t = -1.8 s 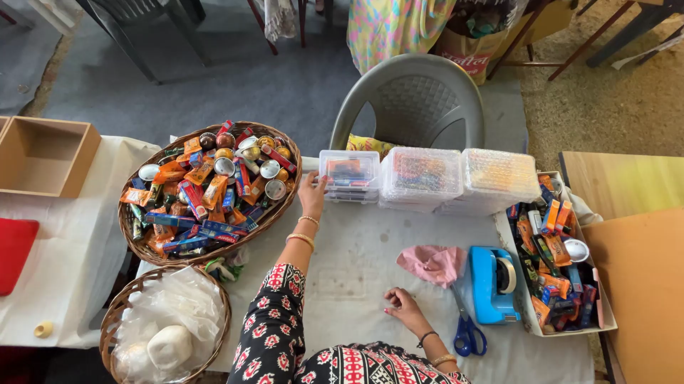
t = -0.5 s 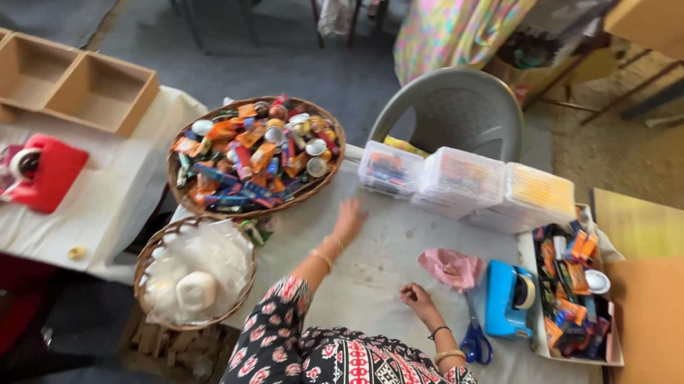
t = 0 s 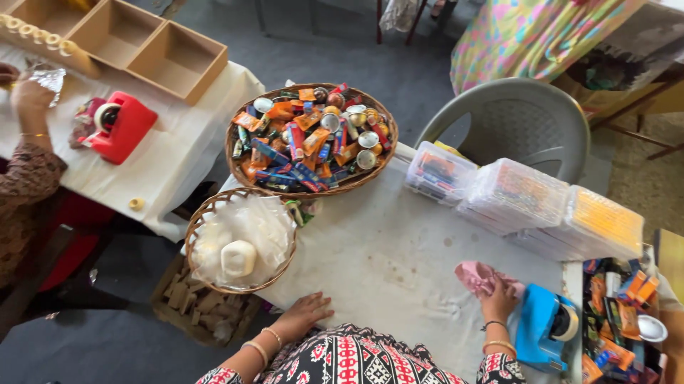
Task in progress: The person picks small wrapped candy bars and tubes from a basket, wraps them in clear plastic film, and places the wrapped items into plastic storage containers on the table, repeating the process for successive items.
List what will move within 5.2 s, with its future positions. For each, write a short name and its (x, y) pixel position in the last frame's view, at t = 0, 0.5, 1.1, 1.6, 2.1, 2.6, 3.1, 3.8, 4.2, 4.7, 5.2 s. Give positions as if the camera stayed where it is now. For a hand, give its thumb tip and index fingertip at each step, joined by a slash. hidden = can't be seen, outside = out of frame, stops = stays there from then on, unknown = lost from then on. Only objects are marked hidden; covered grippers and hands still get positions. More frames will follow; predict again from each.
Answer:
pink cloth: (483, 278) (421, 296) (418, 300) (418, 298) (419, 299) (404, 301) (429, 328) (421, 329) (441, 320) (434, 308) (423, 314)
orange candy bar: (247, 122) (247, 122) (247, 113) (273, 124) (307, 155) hidden hidden hidden (402, 270) (384, 235) (390, 230)
left hand: (316, 323)/(332, 312) (301, 199)/(304, 195) (276, 127)/(267, 105) (279, 136)/(270, 126) (304, 159)/(303, 153) (396, 305)/(401, 301) (410, 308)/(416, 306) (413, 315)/(413, 314) (388, 266)/(390, 264) (371, 249)/(376, 242) (270, 157)/(271, 144)
right hand: (481, 285)/(497, 274) (417, 313)/(420, 302) (411, 320)/(423, 311) (412, 318)/(424, 308) (413, 315)/(426, 308) (393, 313)/(400, 296) (411, 336)/(406, 327) (415, 330)/(420, 313) (443, 323)/(437, 313) (430, 325)/(446, 296) (431, 329)/(433, 316)

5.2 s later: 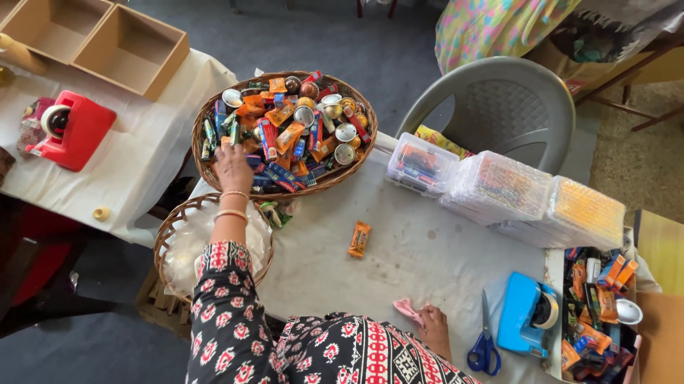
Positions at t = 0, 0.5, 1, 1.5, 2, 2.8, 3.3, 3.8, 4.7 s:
pink cloth: (407, 310) (418, 307) (398, 241) (398, 285) (443, 297) (442, 299) (441, 299) (439, 298) (398, 297)
blue and red candy bar: hidden (257, 156) (378, 260) (395, 302) (389, 232) (384, 243) stops
left hand: (241, 162)/(240, 148) (255, 166)/(246, 154) (378, 242)/(382, 252) (404, 290)/(395, 301) (386, 238)/(380, 233) (313, 197)/(311, 198) (272, 182)/(248, 173) (258, 176)/(258, 173) (385, 292)/(389, 290)
right hand: (415, 323)/(417, 310) (435, 322)/(428, 302) (414, 257)/(416, 251) (406, 290)/(408, 289) (451, 299)/(447, 304) (448, 299)/(449, 305) (446, 298)/(448, 304) (446, 299)/(447, 301) (387, 307)/(388, 302)

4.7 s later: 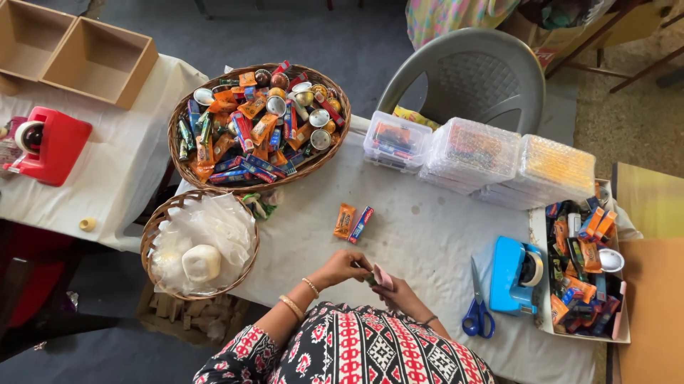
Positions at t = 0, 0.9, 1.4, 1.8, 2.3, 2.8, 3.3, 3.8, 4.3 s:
pink cloth: (383, 278) (422, 281) (424, 288) (424, 287) (418, 270) (381, 272) (389, 282) (396, 279) (408, 284)
dark green candy bar: (369, 277) (358, 220) stops
purple foil-lidded capsule: (321, 139) (321, 139) (321, 139) (316, 146) (348, 246) (378, 292) (379, 296) (383, 289) (381, 263)
left hand: (367, 273)/(370, 271) (347, 233)/(353, 224) (321, 155)/(322, 137) (322, 156)/(319, 140) (352, 256)/(348, 231) (386, 308)/(384, 276) (389, 309)/(383, 285) (389, 282)/(379, 285) (391, 239)/(385, 230)
right hand: (373, 288)/(374, 285) (412, 291)/(425, 273) (413, 290)/(425, 277) (415, 289)/(424, 277) (415, 271)/(419, 263) (379, 278)/(375, 277) (384, 281)/(379, 286) (397, 282)/(380, 294) (409, 288)/(425, 269)

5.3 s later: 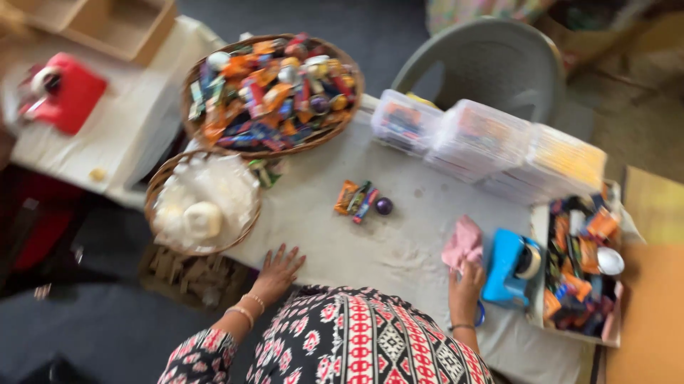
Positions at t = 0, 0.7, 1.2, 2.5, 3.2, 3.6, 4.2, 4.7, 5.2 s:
small clear plastic bag: hidden hidden hidden hidden (215, 180) (272, 184) (334, 252) (375, 267) (385, 262)
left hand: (294, 277)/(303, 256) (282, 275)/(292, 252) (208, 221)/(198, 209) (206, 222)/(186, 198) (208, 222)/(187, 204) (212, 219)/(190, 201) (342, 230)/(338, 231) (374, 248)/(371, 246) (385, 249)/(379, 249)
right hand: (451, 270)/(462, 259) (394, 300)/(398, 281) (353, 256)/(354, 248) (199, 198)/(186, 182) (226, 168)/(228, 168) (288, 195)/(295, 181) (372, 252)/(390, 239) (403, 257)/(406, 257) (400, 264)/(410, 254)

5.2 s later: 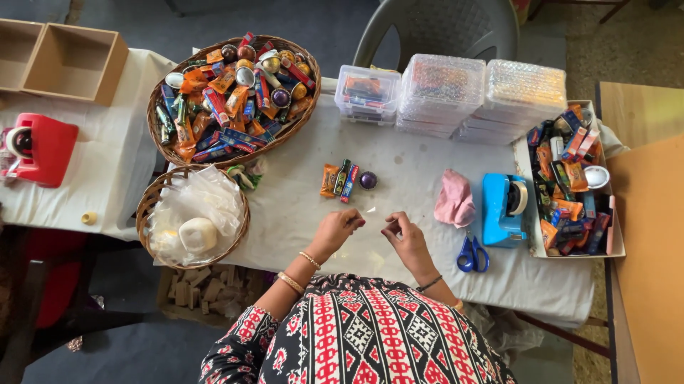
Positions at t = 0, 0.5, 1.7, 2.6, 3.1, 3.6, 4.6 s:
blue and red candy bar: (349, 182) (349, 182) (349, 182) (387, 208) (367, 218) (352, 223) (357, 227)
small clear plastic bag: (369, 235) (367, 229) (348, 215) (349, 210) (347, 211) (348, 217) (353, 216)
left hand: (365, 222)/(359, 223) (348, 224)/(351, 225) (334, 243)/(341, 201) (337, 229)/(343, 187) (329, 214)/(310, 189) (323, 214)/(323, 215) (330, 207)/(329, 207)
right hand: (382, 232)/(389, 221) (392, 230)/(385, 223) (377, 195)/(369, 202) (393, 209)/(398, 196) (378, 220)/(375, 207) (368, 222)/(360, 209) (375, 229)/(362, 217)

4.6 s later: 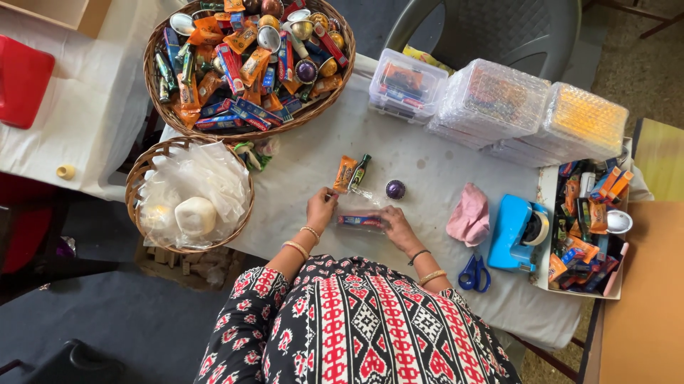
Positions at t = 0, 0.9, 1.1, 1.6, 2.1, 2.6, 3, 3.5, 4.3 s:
orange candy bar: (344, 174) (344, 174) (344, 174) (344, 174) (344, 174) (344, 174) (344, 174) (353, 163) (407, 202)
dark green candy bar: (359, 172) (359, 172) (359, 172) (417, 181) (379, 210) (359, 210) (359, 209) (367, 206) (367, 206)
left hand: (336, 197)/(335, 195) (336, 196)/(336, 195) (337, 197)/(337, 196) (337, 196)/(337, 194) (337, 196)/(338, 196) (339, 200)/(336, 195) (337, 198)/(331, 185) (352, 170)/(343, 161) (369, 203)/(367, 181)
right hand: (380, 227)/(369, 213) (392, 175)/(382, 164) (377, 169)/(362, 156) (418, 194)/(428, 185) (389, 218)/(390, 207) (380, 210)/(379, 200) (390, 212)/(386, 202) (408, 226)/(409, 215) (412, 203)/(418, 193)

